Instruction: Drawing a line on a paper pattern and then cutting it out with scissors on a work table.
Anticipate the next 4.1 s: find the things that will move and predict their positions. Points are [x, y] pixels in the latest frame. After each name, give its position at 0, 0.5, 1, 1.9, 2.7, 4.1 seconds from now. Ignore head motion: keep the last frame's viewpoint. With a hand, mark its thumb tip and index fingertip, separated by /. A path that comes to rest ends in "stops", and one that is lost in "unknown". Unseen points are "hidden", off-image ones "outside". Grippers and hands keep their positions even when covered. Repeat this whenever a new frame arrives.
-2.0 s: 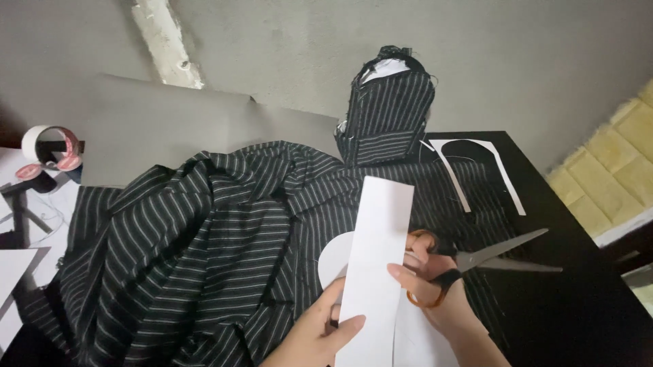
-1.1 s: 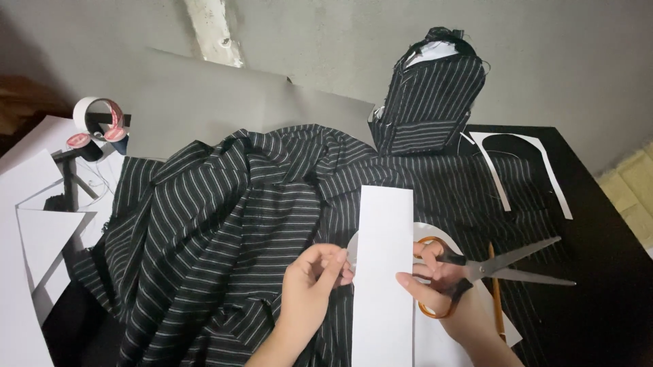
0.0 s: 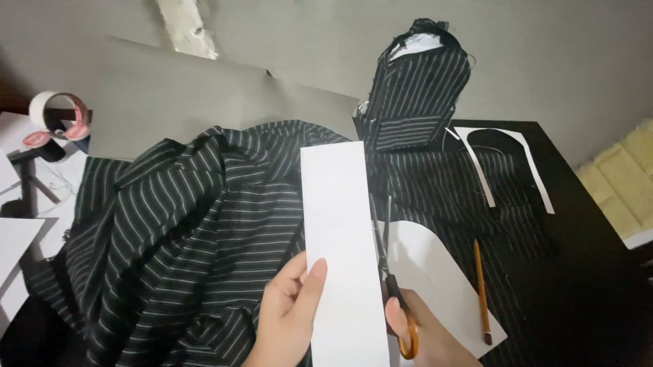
long white paper strip: [344, 265] [350, 271] [357, 275] [326, 263] [363, 268] [276, 229]
orange-and-black handled scissors: [384, 265] [386, 272] [391, 272] [458, 294] [450, 262] [397, 250]
left hand: [321, 265]/[341, 266] [328, 271]/[344, 288] [335, 276]/[355, 278] [303, 262]/[319, 241] [356, 285]/[355, 243] [265, 230]/[255, 191]
right hand: [389, 297]/[376, 293] [388, 304]/[357, 323] [397, 304]/[380, 293] [379, 286]/[379, 286] [395, 286]/[394, 279] [360, 290]/[358, 297]

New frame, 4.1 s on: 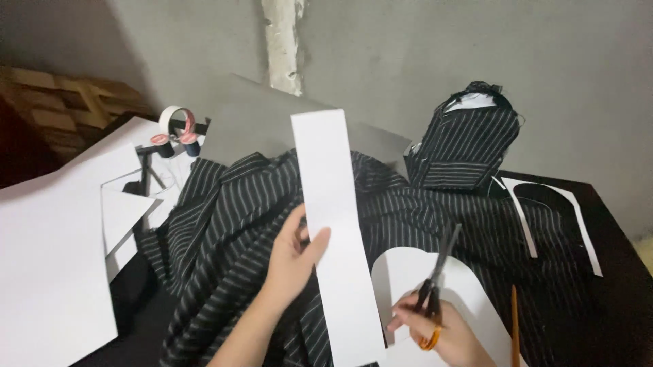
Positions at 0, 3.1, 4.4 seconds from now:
long white paper strip: [336, 234] [283, 130] [300, 135]
orange-and-black handled scissors: [436, 277] [395, 304] [392, 301]
left hand: [328, 232]/[322, 201] [275, 139]/[260, 110] [287, 142]/[270, 114]
right hand: [397, 307]/[394, 314] [392, 330]/[403, 348] [390, 338]/[401, 360]

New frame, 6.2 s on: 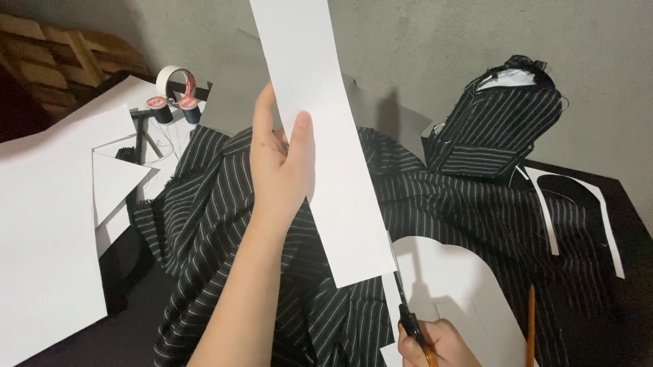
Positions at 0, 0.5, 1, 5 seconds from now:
long white paper strip: [320, 110] [317, 111] [379, 139] [413, 145]
left hand: [304, 115]/[285, 80] [309, 117]/[287, 82] [364, 142]/[367, 124] [409, 175]/[402, 136]
right hand: [395, 335]/[410, 357] [392, 342]/[401, 356] [392, 322]/[394, 334] unknown

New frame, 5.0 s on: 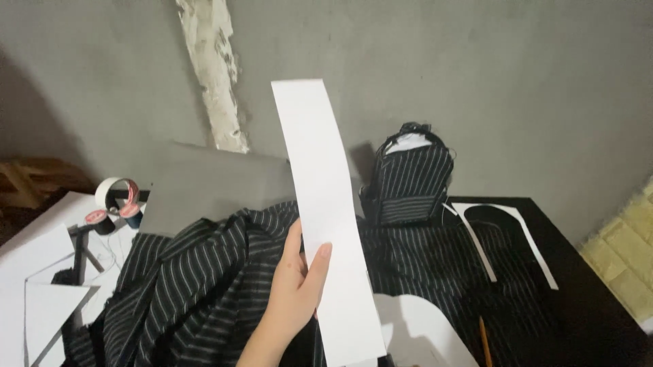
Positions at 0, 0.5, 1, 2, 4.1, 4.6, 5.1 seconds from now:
long white paper strip: [328, 219] [339, 237] [330, 226] [360, 257] [342, 268] [333, 245] [347, 256]
left hand: [327, 247]/[320, 212] [338, 253]/[328, 214] [331, 248]/[321, 214] [360, 269]/[350, 227] [341, 255]/[345, 230] [333, 249]/[325, 213] [349, 263]/[342, 225]

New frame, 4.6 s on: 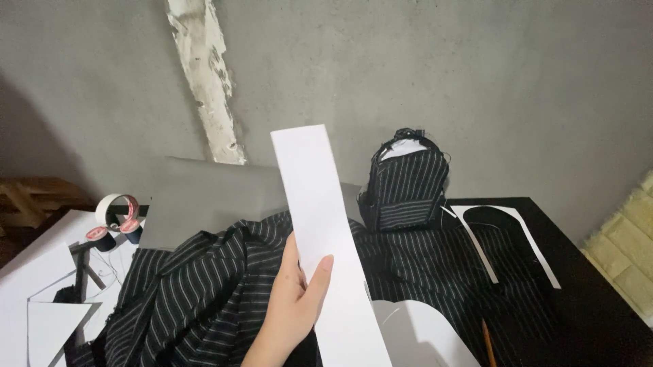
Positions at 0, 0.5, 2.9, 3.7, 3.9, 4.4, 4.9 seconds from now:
long white paper strip: [329, 255] [343, 265] [356, 287] [371, 297] [377, 300] [361, 291] [356, 285]
orange-and-black handled scissors: hidden [390, 351] [391, 344] [400, 336] [402, 330] [397, 343] [394, 344]
left hand: [329, 259]/[320, 223] [345, 272]/[337, 234] [353, 274]/[356, 255] [372, 289]/[376, 281] [377, 295]/[381, 287] [360, 284]/[368, 268] [355, 277]/[361, 261]

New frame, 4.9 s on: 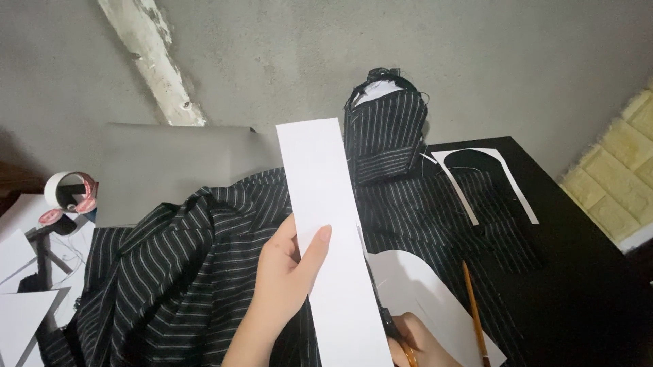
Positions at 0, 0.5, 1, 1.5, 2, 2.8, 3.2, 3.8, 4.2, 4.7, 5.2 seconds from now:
long white paper strip: [329, 240] [337, 249] [341, 248] [337, 246] [336, 248] [345, 251] [350, 253] [355, 255] [364, 261] [374, 270] [383, 277]
orange-and-black handled scissors: [375, 292] [380, 289] [383, 283] [380, 284] [380, 284] [382, 281] [385, 278] [388, 274] [394, 271] [400, 267] [408, 261]
left hand: [326, 232]/[333, 214] [339, 239]/[340, 212] [344, 245]/[338, 209] [342, 245]/[334, 208] [343, 245]/[334, 206] [350, 249]/[347, 217] [356, 252]/[352, 219] [362, 255]/[358, 224] [372, 265]/[367, 232] [380, 273]/[376, 249] [391, 282]/[387, 258]
right hand: [369, 344]/[398, 359] [380, 329]/[376, 320] [373, 336]/[365, 332] [373, 335]/[363, 333] [374, 333]/[368, 336] [376, 323]/[369, 329] [377, 318]/[369, 323] [381, 316]/[375, 320] [381, 312]/[378, 316] [397, 300]/[396, 310] [388, 301]/[389, 315]

